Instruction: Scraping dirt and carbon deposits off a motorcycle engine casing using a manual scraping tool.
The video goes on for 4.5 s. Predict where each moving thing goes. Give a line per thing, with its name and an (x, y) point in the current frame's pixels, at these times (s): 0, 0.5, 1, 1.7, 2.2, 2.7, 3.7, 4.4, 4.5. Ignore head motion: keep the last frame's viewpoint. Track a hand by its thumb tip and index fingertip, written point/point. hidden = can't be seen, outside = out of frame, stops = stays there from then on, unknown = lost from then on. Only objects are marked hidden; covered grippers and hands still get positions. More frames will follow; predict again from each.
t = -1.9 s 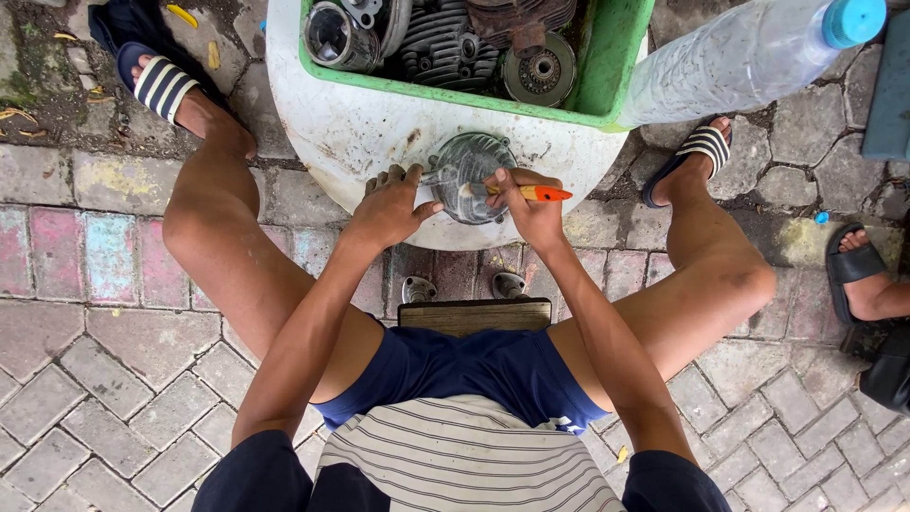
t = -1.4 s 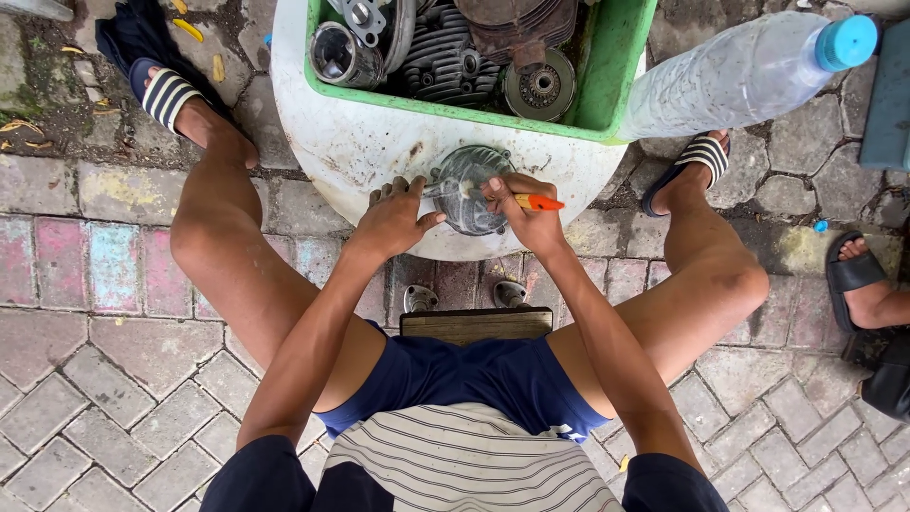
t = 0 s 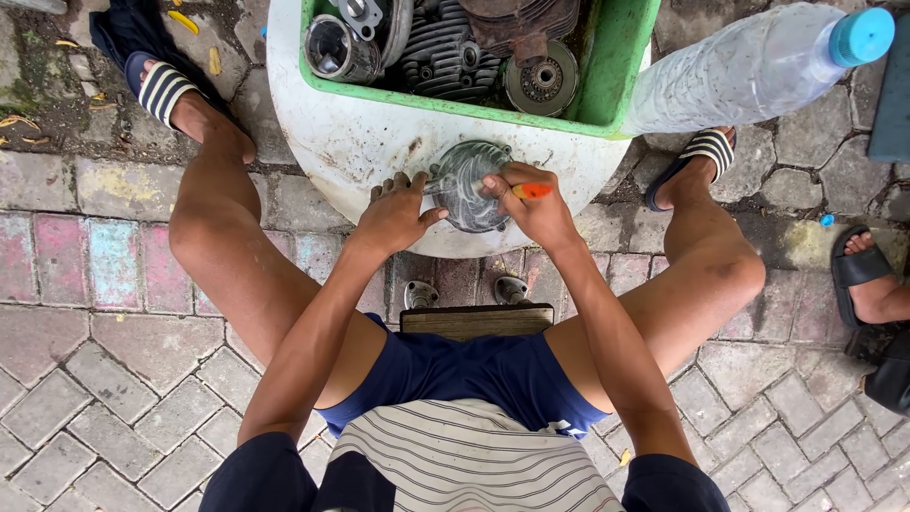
small brush with orange handle: (518, 189) (514, 190) (508, 207) (492, 243) (473, 255) (460, 263) (492, 252) (487, 272) (493, 265)
left hand: (448, 209)/(423, 178) (445, 208)/(422, 178) (447, 211)/(423, 179) (426, 218)/(422, 174) (418, 218)/(414, 171) (414, 221)/(414, 174) (418, 218)/(416, 175) stops
right hand: (487, 182)/(492, 203) (488, 177)/(494, 203) (476, 195)/(487, 205) (463, 224)/(476, 229) (444, 240)/(457, 237) (445, 243)/(435, 232) (476, 228)/(465, 226) (464, 247)/(457, 246) (472, 246)/(468, 245)

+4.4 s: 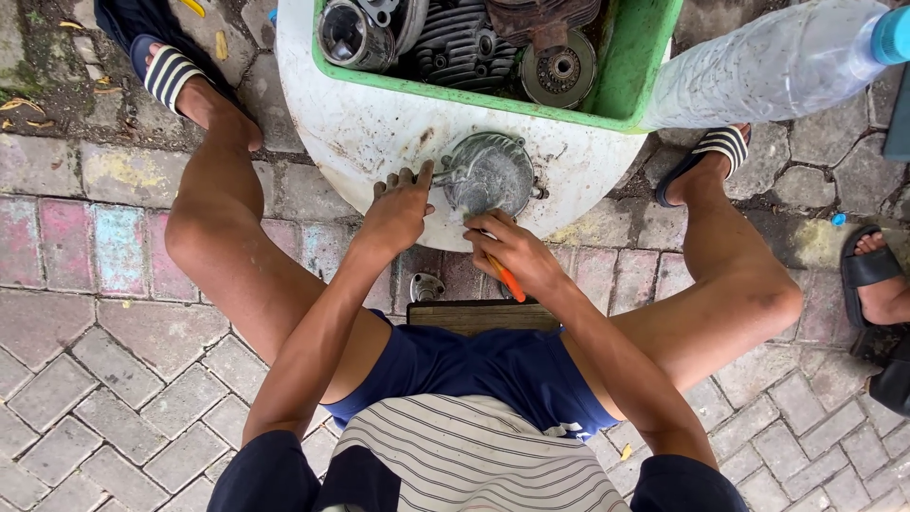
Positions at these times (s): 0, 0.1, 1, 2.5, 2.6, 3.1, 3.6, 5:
small brush with orange handle: (499, 267) (506, 261) (527, 261) (593, 192) (574, 206) (553, 216) (530, 217) (539, 212)
left hand: (432, 211)/(428, 167) (432, 210)/(429, 167) (434, 203)/(428, 164) (455, 205)/(430, 167) stops
right hand: (476, 242)/(469, 240) (485, 241)/(480, 240) (509, 238)/(501, 236) (573, 169)/(568, 175) (550, 180)/(549, 172) (514, 197)/(514, 194) (493, 205)/(492, 202) (502, 196)/(502, 212)

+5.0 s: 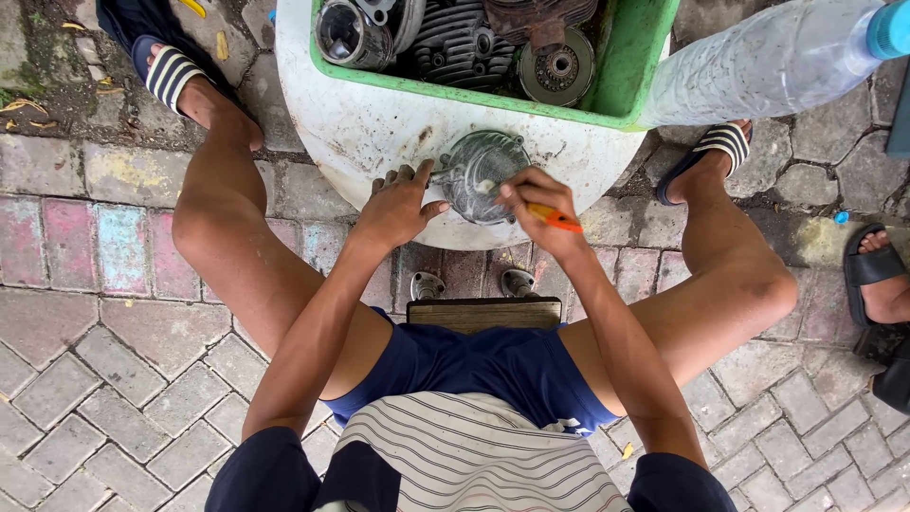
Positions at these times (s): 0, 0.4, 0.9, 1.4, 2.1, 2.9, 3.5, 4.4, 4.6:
small brush with orange handle: (536, 209) (526, 198) (509, 181) (479, 171) (520, 168) (529, 187) (532, 196) (548, 197) (553, 200)
right hand: (499, 193)/(499, 209) (495, 181)/(496, 184) (477, 152)/(478, 163) (444, 151)/(448, 158) (484, 147)/(483, 161) (499, 162)/(504, 172) (502, 180)/(499, 173) (512, 180)/(512, 185) (516, 186)/(518, 199)

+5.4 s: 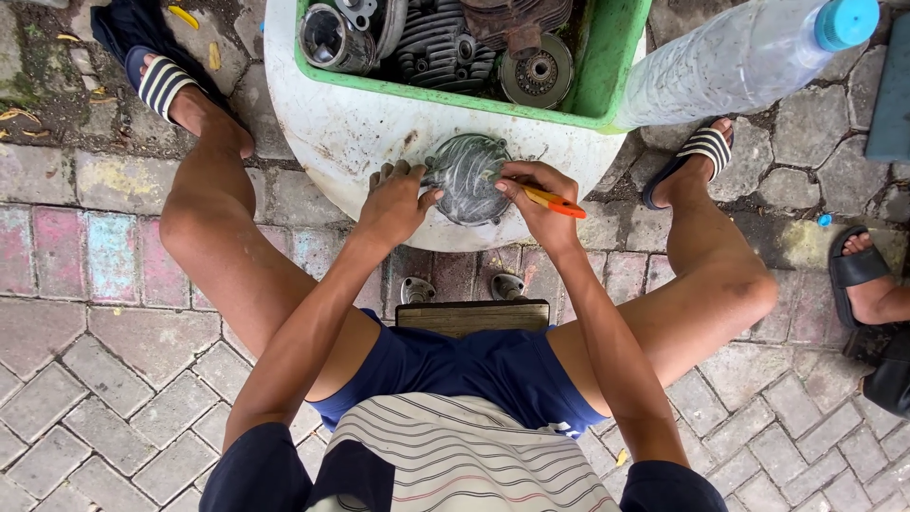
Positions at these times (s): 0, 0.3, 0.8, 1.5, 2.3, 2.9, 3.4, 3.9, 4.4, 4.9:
round grey metal engine cover: (472, 179) (473, 182) (471, 204) (472, 207) (468, 212) (471, 211) (471, 211) (454, 184) (451, 172) (451, 172)
small brush with orange handle: (540, 198) (549, 174) (541, 201) (501, 228) (470, 220) (465, 217) (499, 201) (545, 183) (544, 195) (541, 212)
left hand: (440, 188)/(420, 170) (446, 182)/(425, 174) (449, 229)/(422, 198) (456, 237)/(428, 217) (455, 236)/(414, 209) (454, 237)/(414, 209) (455, 235)/(416, 210) (421, 185)/(412, 163) (419, 158)/(414, 140) (419, 155)/(413, 144)
right hand: (499, 181)/(503, 170) (532, 159)/(522, 152) (517, 190)/(512, 177) (475, 218)/(468, 206) (456, 216)/(446, 202) (446, 220)/(439, 214) (480, 193)/(468, 187) (521, 174)/(510, 173) (525, 189)/(513, 186) (520, 199)/(509, 195)

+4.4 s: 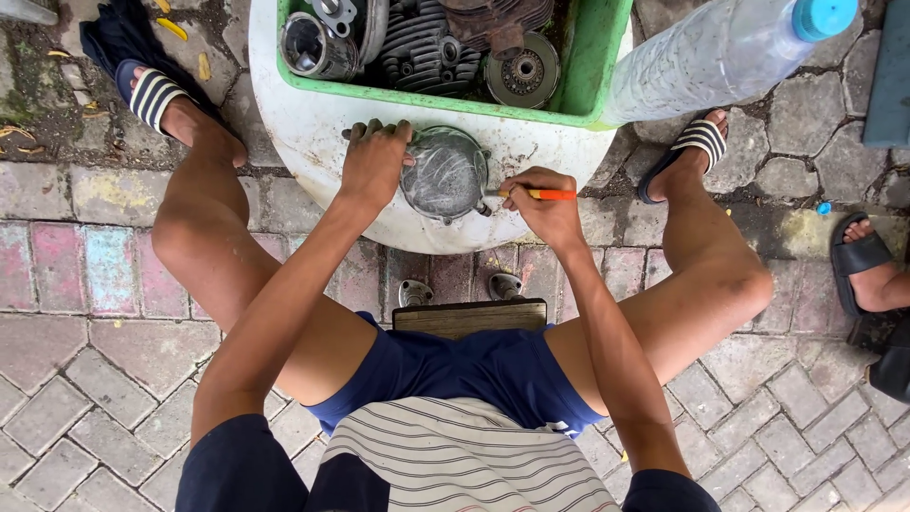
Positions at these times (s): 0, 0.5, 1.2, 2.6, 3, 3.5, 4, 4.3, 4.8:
small brush with orange handle: (533, 193) (530, 210) (521, 224) (519, 234) (542, 210) (518, 233) (509, 227) (495, 218) (487, 215)
left hand: (409, 159)/(403, 142) (409, 157)/(403, 146) (411, 158)/(404, 145) (412, 159)/(404, 145) (416, 175)/(399, 164) (417, 182)/(400, 174) (418, 187)/(402, 182) (428, 198)/(417, 191) (432, 199)/(402, 175)
right hand: (514, 188)/(502, 186) (509, 199)/(497, 195) (508, 221)/(498, 225) (501, 232)/(491, 233) (524, 197)/(512, 196) (498, 223)/(490, 224) (487, 215)/(474, 212) (470, 207)/(459, 201) (464, 207)/(453, 204)

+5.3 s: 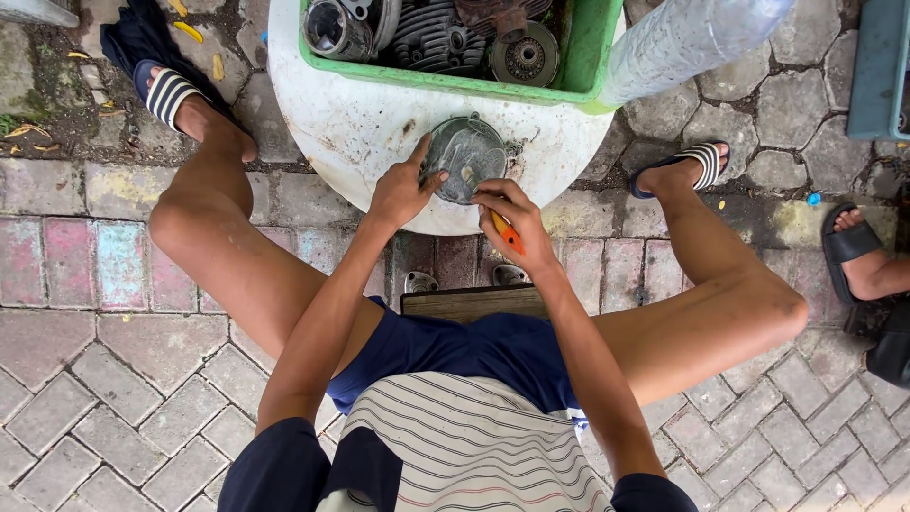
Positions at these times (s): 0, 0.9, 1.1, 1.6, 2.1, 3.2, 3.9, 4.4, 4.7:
small brush with orange handle: (500, 225) (512, 243) (485, 254) (503, 241) (515, 197) (498, 191) (477, 206) (459, 196) (471, 195)
left hand: (446, 171)/(427, 136) (449, 186)/(421, 158) (448, 188)/(421, 159) (424, 185)/(414, 173) (412, 187)/(412, 174) (450, 190)/(440, 150) (444, 218)/(431, 164) (443, 220)/(429, 161) (451, 225)/(426, 160)
right hand: (482, 210)/(471, 203) (506, 226)/(494, 221) (478, 237)/(467, 233) (499, 219)/(485, 212) (502, 188)/(493, 176) (474, 180)/(462, 173) (453, 190)/(444, 189) (431, 186)/(430, 191) (442, 184)/(447, 205)

